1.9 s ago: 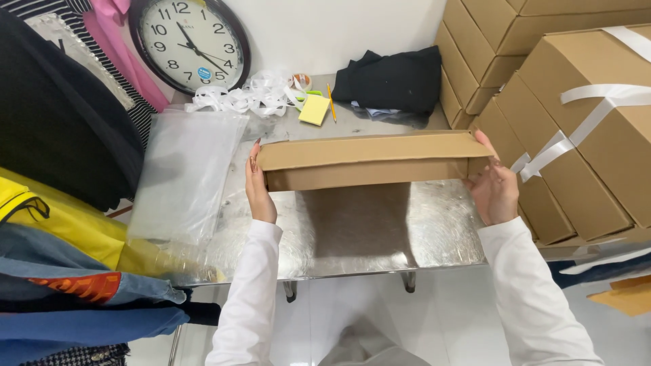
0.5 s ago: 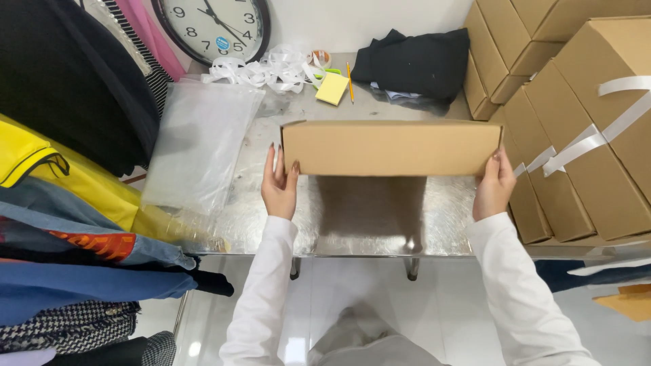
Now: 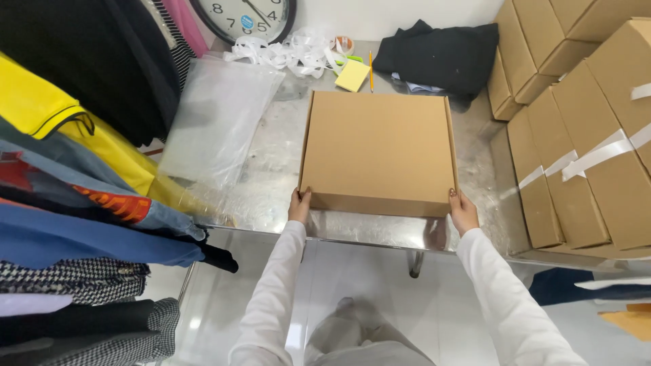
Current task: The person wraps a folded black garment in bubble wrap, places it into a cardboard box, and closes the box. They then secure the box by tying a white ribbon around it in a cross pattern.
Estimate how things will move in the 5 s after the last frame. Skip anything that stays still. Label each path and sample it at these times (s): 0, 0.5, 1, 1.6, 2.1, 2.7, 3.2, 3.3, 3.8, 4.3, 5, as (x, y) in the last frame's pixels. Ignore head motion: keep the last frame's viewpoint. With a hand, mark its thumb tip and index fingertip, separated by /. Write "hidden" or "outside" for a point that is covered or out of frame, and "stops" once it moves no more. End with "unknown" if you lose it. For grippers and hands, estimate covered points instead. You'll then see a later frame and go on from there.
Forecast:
long white ribbon: (332, 59) (332, 59) (332, 59) (318, 84) (334, 102) (414, 122) (391, 125) (387, 128) (403, 122) (384, 136) (421, 128)
left hand: (314, 184)/(299, 181) (293, 153)/(296, 141) (294, 108)/(300, 105) (310, 87)/(318, 94) (306, 82)/(314, 80) (290, 81)/(297, 82) (300, 97)/(311, 98) (302, 106)/(313, 105) (314, 114)/(326, 112) (317, 103)/(330, 99) (266, 101)/(283, 97)
right hand: (449, 187)/(454, 182) (429, 145)/(422, 135) (343, 94)/(338, 91) (316, 86)/(318, 86) (350, 111)/(349, 116) (539, 148)/(537, 154) (451, 103)/(450, 101) (398, 105)/(397, 98) (346, 108)/(350, 113) (352, 129)/(352, 132) (481, 115)/(488, 121)

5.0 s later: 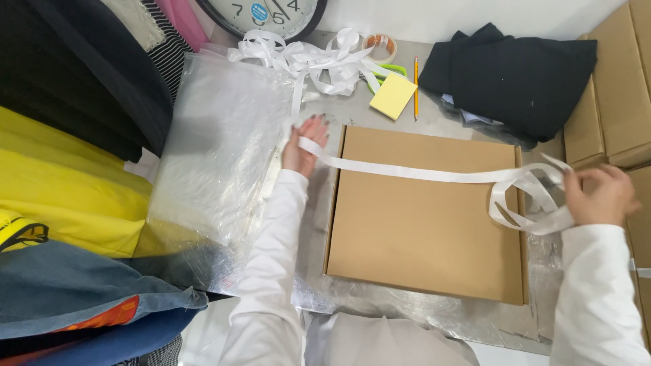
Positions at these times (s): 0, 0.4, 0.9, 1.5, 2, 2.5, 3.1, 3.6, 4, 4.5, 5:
long white ribbon: (488, 178) (472, 174) (482, 180) (509, 197) (527, 221) (515, 214) (502, 219) (454, 204) (449, 193) stops
yellow sticky note pad: (393, 96) (393, 96) (393, 96) (393, 96) (393, 96) (393, 96) (393, 96) (397, 119) (402, 120) (408, 117) (412, 116)
left hand: (293, 124)/(313, 118) (391, 132)/(404, 121) (283, 124)/(304, 114) (433, 141)/(462, 166) (487, 164)/(495, 213) (306, 95)/(324, 98) (441, 226)/(438, 238) (380, 120)/(368, 114) (384, 129)/(375, 114) (390, 112)/(369, 86) (408, 129)/(382, 103)
right hand: (568, 169)/(574, 176) (394, 162)/(393, 164) (514, 185)/(516, 190) (562, 231)/(581, 238) (619, 277)/(626, 283) (613, 254)/(616, 280) (425, 154)/(423, 158) (461, 169)/(462, 172) (446, 165)/(448, 169) stops

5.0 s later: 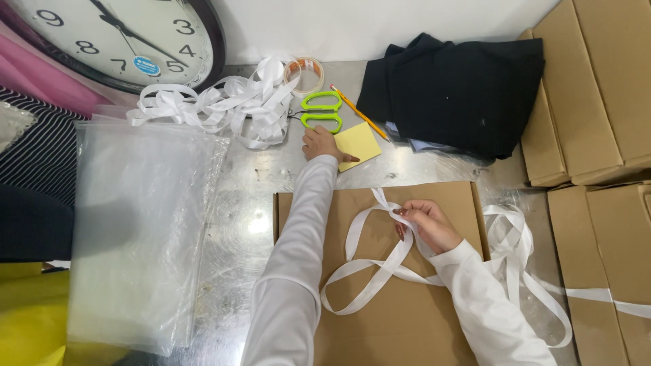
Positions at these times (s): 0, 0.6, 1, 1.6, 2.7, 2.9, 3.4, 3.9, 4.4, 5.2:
long white ribbon: (399, 254) (398, 248) (394, 256) (414, 280) (398, 295) (392, 280) (392, 243) (395, 232) (389, 229) (405, 189)
yellow sticky note pad: (357, 146) (324, 111) stops
left hand: (356, 160)/(323, 135) (332, 115)/(325, 125) (362, 158)/(381, 155) (378, 204)/(400, 187) (394, 243)/(405, 255) (379, 240)/(381, 253) (284, 223)/(274, 237) (311, 223)/(294, 236) (329, 226)/(323, 245) (257, 190)/(257, 180)
right hand: (398, 214)/(399, 221) (412, 195)/(412, 198) (381, 233)/(383, 237) (386, 226)/(383, 226) (369, 253)/(351, 248) (392, 216)/(367, 229) (517, 148)/(488, 164) (426, 167)/(428, 185) (437, 185)/(411, 172) (461, 156)/(452, 165)

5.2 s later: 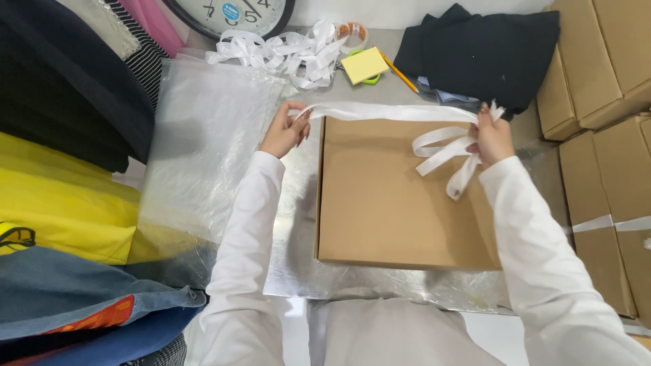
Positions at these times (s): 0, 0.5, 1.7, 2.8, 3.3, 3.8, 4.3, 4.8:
long white ribbon: (432, 127) (425, 137) (425, 171) (421, 177) (451, 156) (462, 150) (426, 172) (409, 174)
left hand: (307, 113)/(307, 107) (299, 99)/(306, 97) (410, 138)/(402, 157) (429, 152)/(419, 162) (383, 121)/(377, 128) (386, 130)/(374, 137) (404, 144)/(399, 149) (405, 172)/(401, 173)
right hand: (483, 106)/(475, 119) (464, 125)/(462, 137) (411, 151)/(410, 149) (428, 163)/(427, 161) (553, 201)/(554, 189) outside (467, 164)/(466, 142) (420, 180)/(419, 177)

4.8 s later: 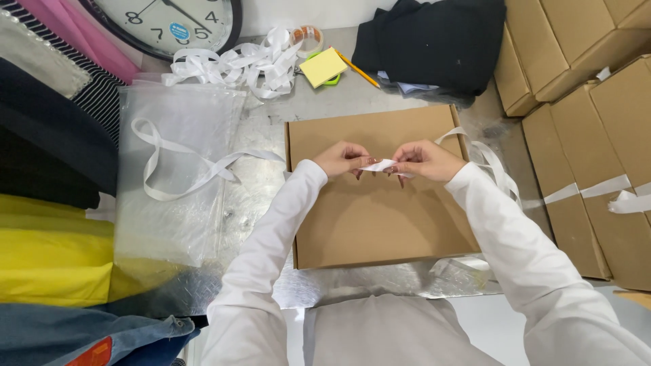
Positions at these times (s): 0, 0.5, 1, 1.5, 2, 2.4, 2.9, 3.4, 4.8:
brown cardboard box: (379, 187) (379, 187) (379, 187) (379, 187) (376, 194) (374, 183) (389, 70) (384, 44) (375, 190)
long white ribbon: (379, 166) (395, 172) (375, 173) (374, 185) (376, 184) (374, 178) (384, 114) (378, 89) (490, 167)
left hand: (374, 164)/(372, 166) (337, 177)/(330, 176) (281, 178)/(277, 179) (272, 189)/(267, 196) (287, 193)/(280, 200) (278, 185)/(277, 189) (275, 107)/(263, 93) (265, 72)/(262, 77) (274, 205)/(271, 209)
right hand: (390, 170)/(389, 167) (454, 169)/(456, 172) (465, 167)/(469, 167) (471, 173)/(472, 179) (453, 177)/(453, 176) (454, 164)/(448, 162) (488, 77)/(489, 66) (482, 50)/(484, 44) (471, 201)/(474, 197)

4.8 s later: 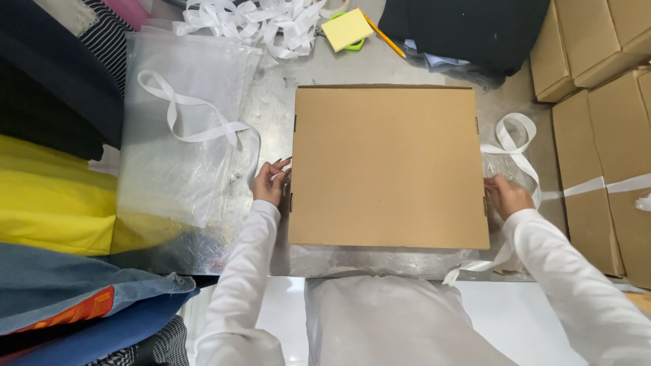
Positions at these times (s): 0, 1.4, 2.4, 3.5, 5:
long white ribbon: (514, 153) (523, 169) (512, 159) (506, 148) (316, 147)
left hand: (281, 173)/(278, 177) (266, 170)/(267, 168) (274, 168)/(258, 179) (301, 155)/(291, 164) (400, 140)/(407, 140)
right hand: (485, 187)/(489, 183) (552, 150)/(547, 147) (481, 161)/(486, 174) (491, 135)/(490, 150) (290, 75)/(297, 72)

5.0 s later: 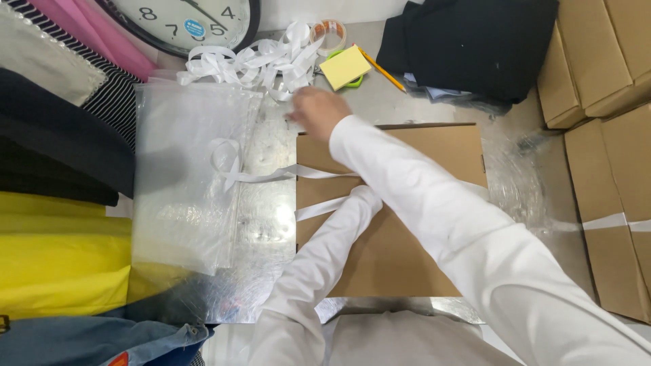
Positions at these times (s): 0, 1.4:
long white ribbon: (320, 188) (399, 164)
left hand: (406, 173)/(413, 172) (396, 162)/(401, 179)
right hand: (290, 126)/(296, 121) (580, 114)/(579, 115)

